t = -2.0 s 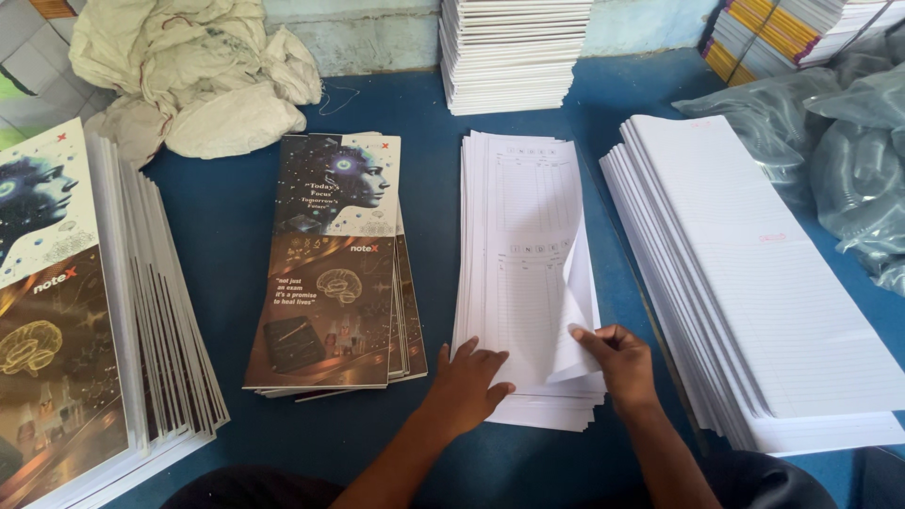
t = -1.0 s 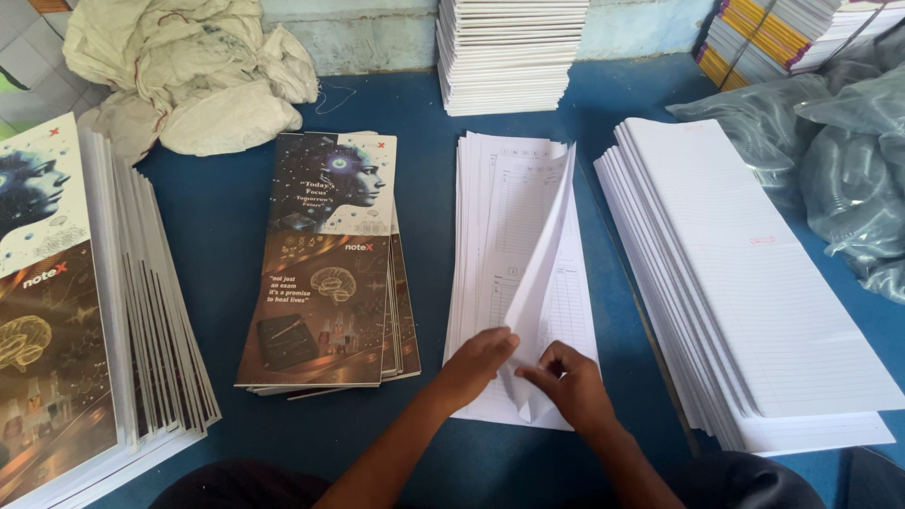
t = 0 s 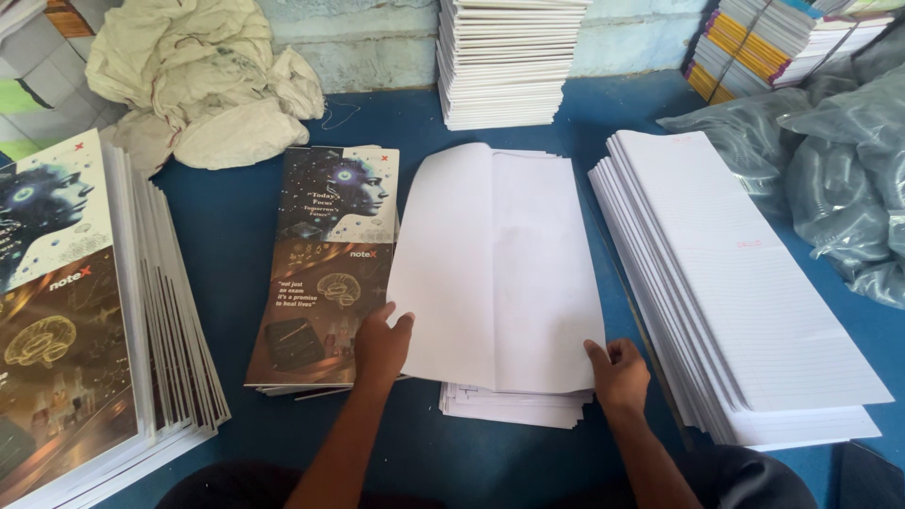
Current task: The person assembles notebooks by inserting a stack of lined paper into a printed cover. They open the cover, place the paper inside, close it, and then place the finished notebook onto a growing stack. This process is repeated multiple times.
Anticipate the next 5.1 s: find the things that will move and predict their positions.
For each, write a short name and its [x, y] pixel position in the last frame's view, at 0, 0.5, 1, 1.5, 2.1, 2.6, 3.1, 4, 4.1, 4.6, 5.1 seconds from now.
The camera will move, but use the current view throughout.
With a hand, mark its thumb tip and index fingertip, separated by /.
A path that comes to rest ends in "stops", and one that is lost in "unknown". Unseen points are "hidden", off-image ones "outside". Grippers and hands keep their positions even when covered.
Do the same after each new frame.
folded white index sheet: [495, 271] [499, 280] [504, 285] [500, 286] [497, 285] [496, 282] [492, 284] [490, 283] [489, 284] [490, 283] [479, 283]
folded bundle of lined paper: [738, 266] [738, 266] [738, 266] [738, 266] [735, 268] [725, 273] [722, 279] [704, 284] [706, 285] [705, 281] [650, 259]
left hand: [410, 315]/[391, 304] [415, 335]/[391, 336] [438, 332]/[414, 323] [445, 332]/[433, 329] [447, 336]/[442, 337] [447, 335]/[443, 336] [446, 340]/[427, 350] [450, 341]/[433, 350] [449, 342]/[433, 351] [455, 343]/[440, 348] [461, 358]/[447, 346]
right hand: [588, 344]/[601, 356] [593, 352]/[611, 363] [597, 352]/[632, 354] [657, 309]/[687, 287] [692, 317]/[708, 305] [672, 315]/[688, 307] [677, 306]/[710, 302] [705, 320]/[749, 332] [716, 314]/[738, 326] [742, 302]/[743, 292] [691, 292]/[685, 270]

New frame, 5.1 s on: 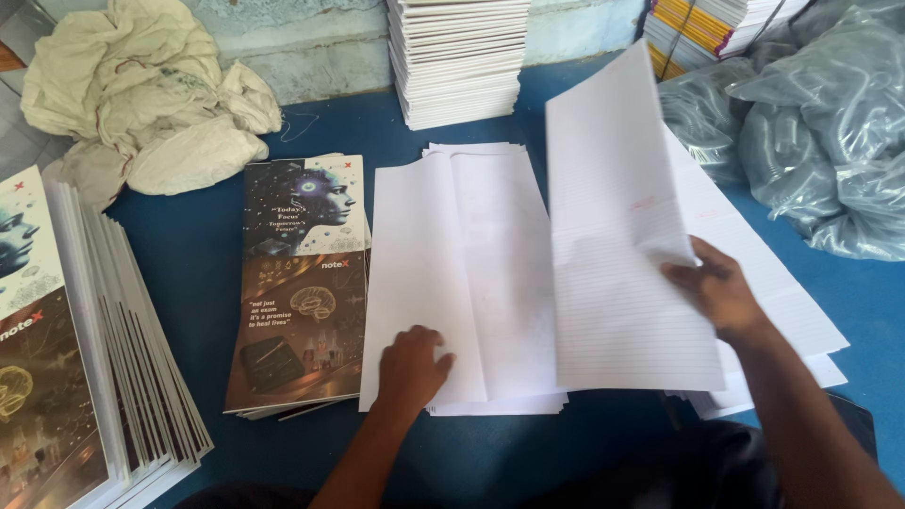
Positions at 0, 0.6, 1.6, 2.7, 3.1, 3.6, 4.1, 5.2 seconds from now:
folded white index sheet: [461, 280] [443, 284] [435, 286] [486, 275] [521, 278] [521, 290] [519, 274] [521, 274]
folded bundle of lined paper: [622, 238] [567, 252] [536, 270] [544, 270] hidden hidden hidden hidden
left hand: [451, 356]/[437, 346] [387, 364]/[352, 338] [407, 361]/[398, 323] [485, 338]/[474, 320] [469, 321]/[459, 310] [449, 313]/[433, 307] [446, 266]/[461, 267] [447, 271]/[453, 265]
right hand: [666, 265]/[659, 244] [607, 278]/[609, 256] [567, 286]/[572, 262] [560, 295]/[560, 272] [570, 311]/[558, 286] [573, 312]/[560, 304] [584, 305]/[562, 301] [572, 308]/[562, 295]

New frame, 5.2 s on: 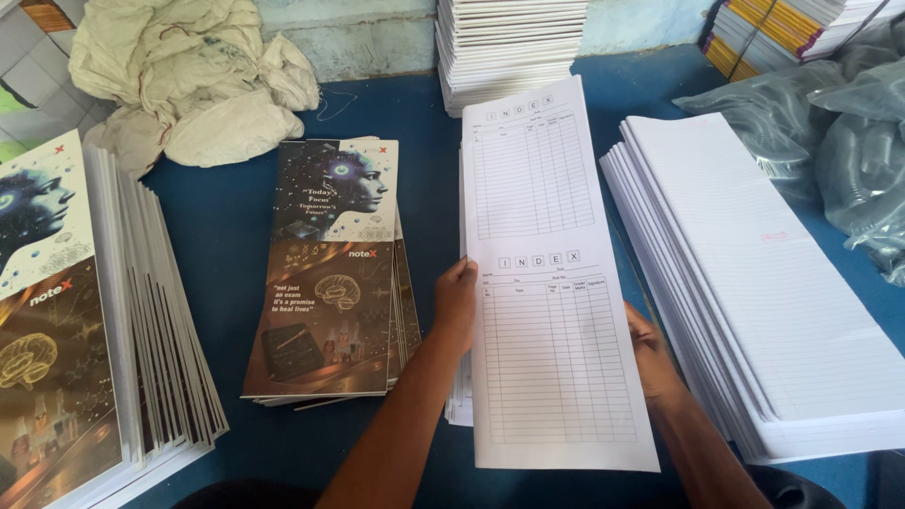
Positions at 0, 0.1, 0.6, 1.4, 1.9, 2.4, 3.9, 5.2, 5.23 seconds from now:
folded white index sheet: [549, 274] [548, 274] [552, 273] [550, 257] [541, 261] [525, 302] [537, 299] [546, 293] [546, 293]
left hand: [472, 264]/[479, 258] [471, 263]/[481, 257] [484, 262]/[489, 261] [509, 253]/[509, 237] [501, 263]/[499, 248] [490, 290]/[489, 280] [490, 359]/[477, 321] [411, 331]/[359, 295] [410, 332]/[360, 298]
right hand: [600, 316]/[590, 301] [600, 315]/[589, 304] [601, 318]/[594, 306] [607, 303]/[584, 299] [613, 311]/[577, 309] [562, 341]/[561, 338] [561, 340]/[574, 339] [578, 338]/[579, 318] [578, 338]/[580, 318]

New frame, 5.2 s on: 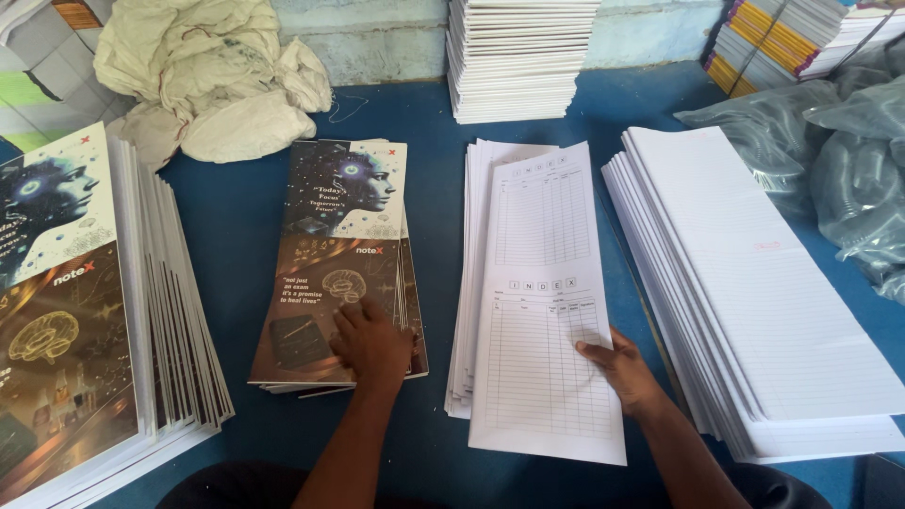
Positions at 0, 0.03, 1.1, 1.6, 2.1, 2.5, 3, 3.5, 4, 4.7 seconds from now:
folded white index sheet: [546, 300] [546, 300] [551, 300] [563, 293] [567, 300] [591, 292] [647, 272] [655, 248] [597, 299] [599, 296]
printed noteX notebook cover: [335, 260] [335, 260] [363, 243] [423, 194] [515, 210] [505, 241] [502, 272] [500, 270] [505, 275] [509, 291]
left hand: [411, 333]/[361, 295] [410, 334]/[363, 298] [398, 277]/[393, 288] [395, 245]/[394, 244] [490, 299]/[488, 294] [512, 316]/[505, 310] [518, 313]/[513, 329] [524, 310]/[518, 325] [546, 326]/[537, 331] [470, 313]/[446, 301]
right hand: [576, 345]/[578, 326] [577, 345]/[579, 326] [581, 342]/[583, 324] [592, 336]/[594, 320] [599, 339]/[598, 321] [621, 330]/[622, 316] [682, 315]/[687, 292] [684, 291]/[687, 267] [600, 328]/[603, 308] [589, 342]/[585, 322]

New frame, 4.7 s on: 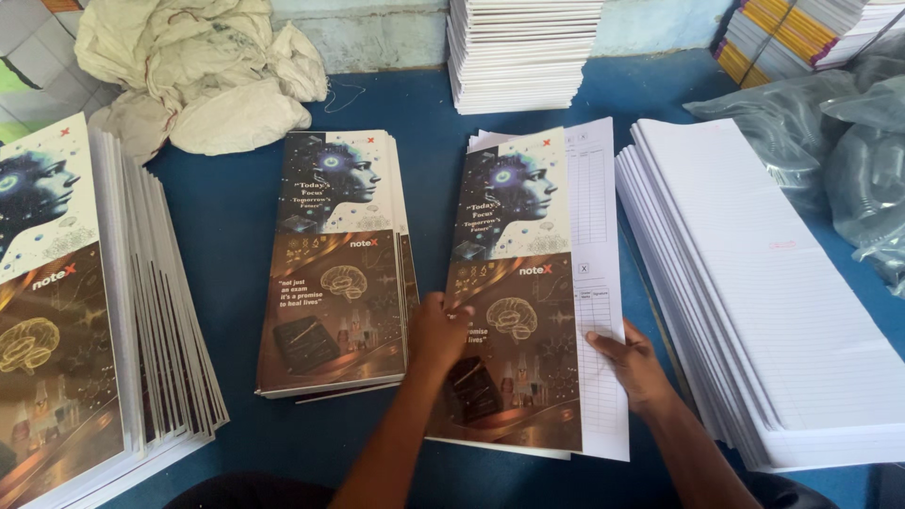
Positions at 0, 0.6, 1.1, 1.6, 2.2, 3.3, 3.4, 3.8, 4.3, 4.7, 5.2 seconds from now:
folded white index sheet: [600, 290] [589, 233] hidden hidden hidden hidden hidden hidden hidden hidden hidden
printed noteX notebook cover: [509, 286] [518, 285] [535, 294] [536, 294] [538, 291] [531, 299] [531, 301] [526, 319] [528, 320] [536, 305] [527, 281]
left hand: [470, 307]/[445, 295] [442, 287]/[459, 288] [455, 287]/[475, 287] [454, 286]/[471, 283] [463, 287]/[477, 285] [481, 309]/[478, 289] [479, 311]/[477, 293] [477, 319]/[476, 305] [478, 316]/[474, 308] [498, 334]/[480, 303] [486, 311]/[459, 269]
right hand: [589, 337]/[586, 316] [594, 343]/[586, 321] [614, 338]/[583, 329] [598, 346]/[581, 335] [589, 358]/[582, 350] [574, 368]/[576, 325] [571, 367]/[572, 327] [605, 323]/[593, 320] [568, 365]/[571, 345] [575, 349]/[578, 325] [568, 329]/[572, 306]

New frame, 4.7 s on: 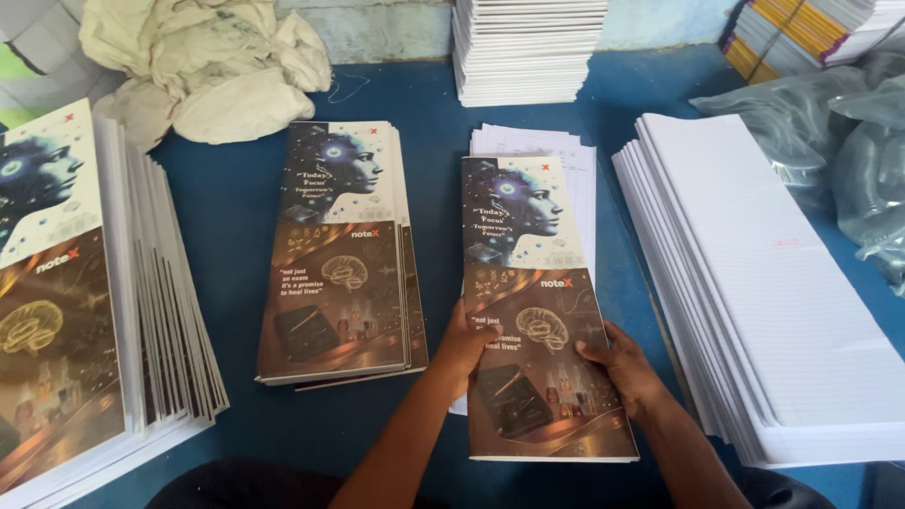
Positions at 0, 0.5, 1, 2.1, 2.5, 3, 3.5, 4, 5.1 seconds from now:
printed noteX notebook cover: [537, 300] [528, 277] [421, 237] [132, 251] [142, 294] [147, 293] [159, 293] [161, 291] [90, 293]
left hand: [499, 329]/[481, 297] [487, 305]/[460, 262] [381, 270]/[370, 225] [103, 310]/[67, 264] [104, 331]/[81, 297] [119, 337]/[109, 314] [137, 340]/[114, 356] [139, 322]/[59, 292] [461, 252]/[472, 243]
right hand: [575, 345]/[579, 321] [569, 324]/[573, 302] [483, 271]/[482, 243] [235, 278]/[227, 242] [233, 325]/[229, 282] [243, 334]/[250, 291] [245, 342]/[266, 288] [234, 327]/[271, 281] [561, 273]/[563, 266]

